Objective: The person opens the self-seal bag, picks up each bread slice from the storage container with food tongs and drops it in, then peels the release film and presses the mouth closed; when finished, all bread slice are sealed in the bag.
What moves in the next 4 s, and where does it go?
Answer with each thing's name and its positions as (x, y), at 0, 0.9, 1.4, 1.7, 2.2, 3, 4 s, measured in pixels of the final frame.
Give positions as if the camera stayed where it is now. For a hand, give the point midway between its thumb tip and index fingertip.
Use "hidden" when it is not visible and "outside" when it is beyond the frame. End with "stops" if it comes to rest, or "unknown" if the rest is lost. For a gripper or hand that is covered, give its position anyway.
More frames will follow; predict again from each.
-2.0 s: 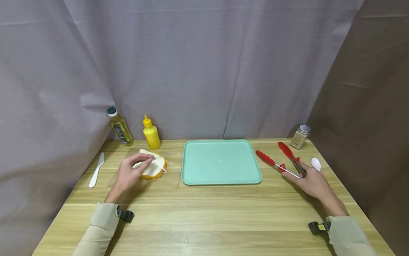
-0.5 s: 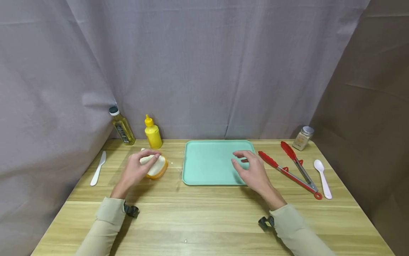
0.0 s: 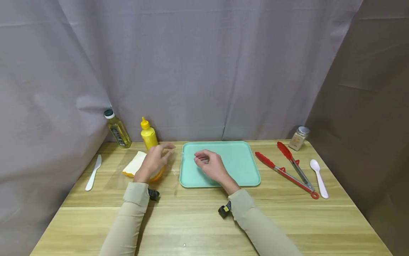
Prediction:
left hand: (181, 149) (185, 154) stops
right hand: (202, 156) (188, 154) stops

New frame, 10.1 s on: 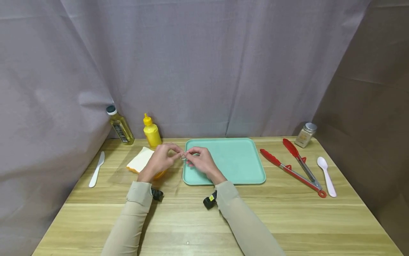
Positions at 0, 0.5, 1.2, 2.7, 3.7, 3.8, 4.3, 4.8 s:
thin clear release film strip: hidden hidden (182, 157) (196, 178) (209, 195) (209, 196) (215, 205) (227, 199)
left hand: (190, 154) (187, 150) (183, 147) (181, 146) stops
right hand: (192, 155) (193, 156) (194, 158) (221, 183) (241, 208) (243, 210) (251, 210) (262, 192)

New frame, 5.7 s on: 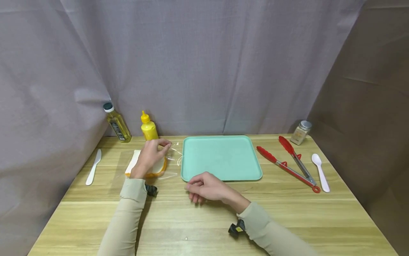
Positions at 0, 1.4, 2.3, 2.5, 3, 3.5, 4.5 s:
clear self-seal bag with bread slices: (148, 164) (150, 158) (193, 143) (195, 145) (203, 150) stops
left hand: (178, 144) (160, 126) (172, 116) (181, 120) (189, 124) (177, 117) (179, 120)
right hand: (193, 189) (185, 154) (229, 121) (226, 122) (229, 119) (243, 112) (247, 123)

